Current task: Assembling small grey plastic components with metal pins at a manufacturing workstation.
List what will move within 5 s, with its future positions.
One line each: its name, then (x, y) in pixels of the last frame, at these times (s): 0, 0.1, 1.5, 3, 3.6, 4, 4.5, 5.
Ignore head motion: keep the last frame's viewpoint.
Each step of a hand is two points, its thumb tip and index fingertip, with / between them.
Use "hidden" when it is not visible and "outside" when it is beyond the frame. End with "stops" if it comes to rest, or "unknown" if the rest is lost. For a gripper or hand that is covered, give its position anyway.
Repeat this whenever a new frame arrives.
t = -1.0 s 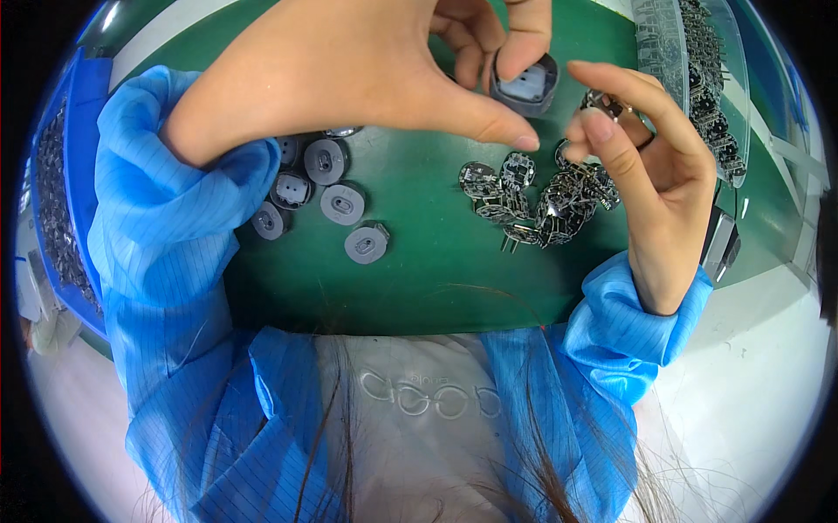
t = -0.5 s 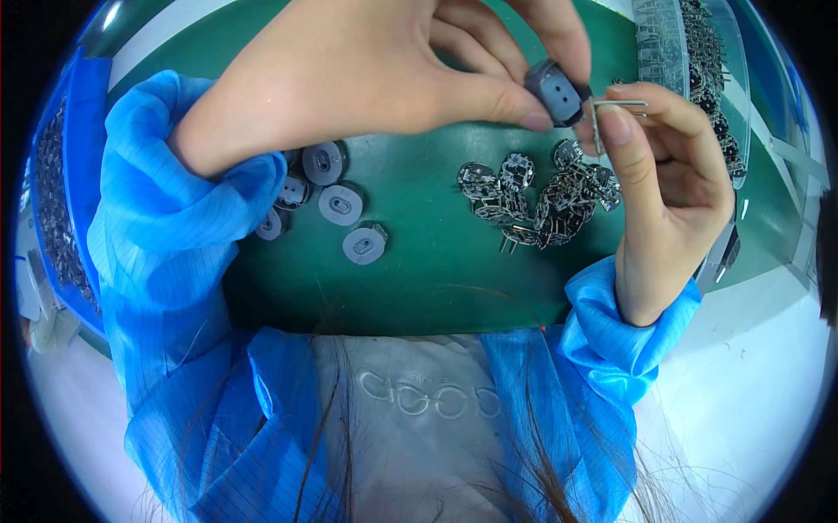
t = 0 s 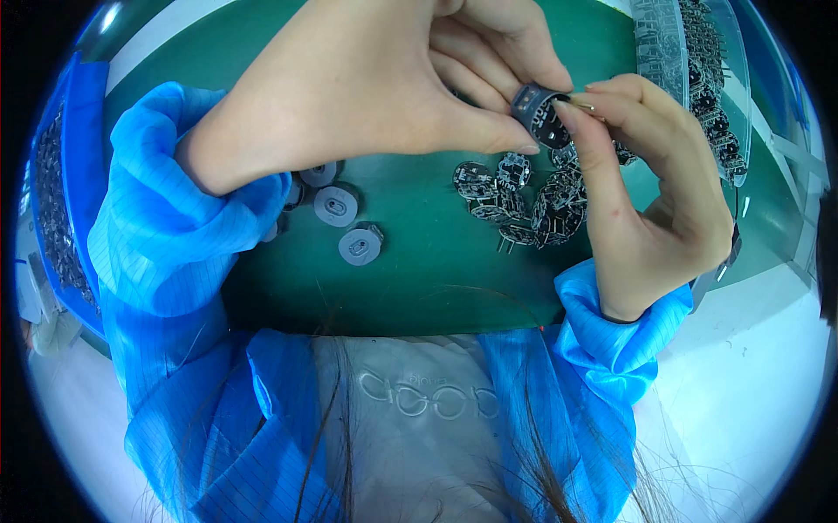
grey plastic housing: hidden hidden (443, 92) (549, 144) hidden hidden hidden hidden
round circuit board with metal pins: hidden hidden (606, 137) (571, 146) hidden hidden hidden hidden
grey plastic housing: hidden hidden (380, 84) (380, 84) (380, 84) (380, 84) (475, 50) (470, 65)
left hand: (509, 141)/(537, 89) (503, 141)/(526, 92) outside (577, 166)/(617, 99) outside unknown
right hand: (568, 112)/(588, 91) (569, 113)/(589, 95) (600, 148)/(617, 125) (562, 148)/(550, 71) (617, 104)/(621, 54) (591, 160)/(609, 126) (580, 142)/(589, 119) (575, 163)/(589, 150)

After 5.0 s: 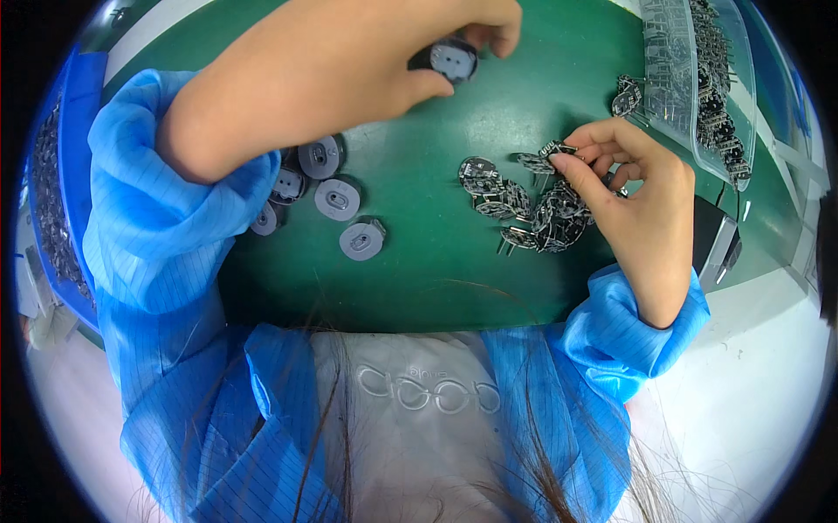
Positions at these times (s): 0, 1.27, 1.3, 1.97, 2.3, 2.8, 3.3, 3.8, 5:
grey plastic housing: (450, 60) (557, 124) (553, 128) (533, 127) (542, 161) hidden hidden hidden hidden
round circuit board with metal pins: (559, 152) (585, 142) (572, 142) (550, 137) (564, 178) hidden hidden hidden hidden
grey plastic housing: (324, 112) (324, 112) (324, 112) (324, 112) (324, 112) (324, 112) (324, 112) (442, 89) (493, 113)
round circuit board with metal pins: (478, 175) (478, 175) (478, 175) (478, 175) (478, 175) (478, 175) (492, 136) (551, 129) (556, 116)
grey plastic housing: (321, 156) (321, 156) (321, 156) (321, 156) (321, 156) (321, 156) (321, 156) (471, 150) (486, 162)
left hand: (436, 84)/(460, 42) (534, 162)/(559, 110) (531, 160)/(557, 108) (523, 167)/(549, 115) (526, 173)/(581, 114) outside outside (465, 146)/(422, 84) (488, 160)/(532, 105)
right hand: (560, 158)/(576, 146) (582, 131)/(592, 106) (582, 131)/(593, 106) (561, 131)/(592, 107) (574, 186)/(505, 130) (555, 119)/(563, 62) (509, 172)/(509, 144) (547, 136)/(546, 96) (589, 114)/(588, 96)

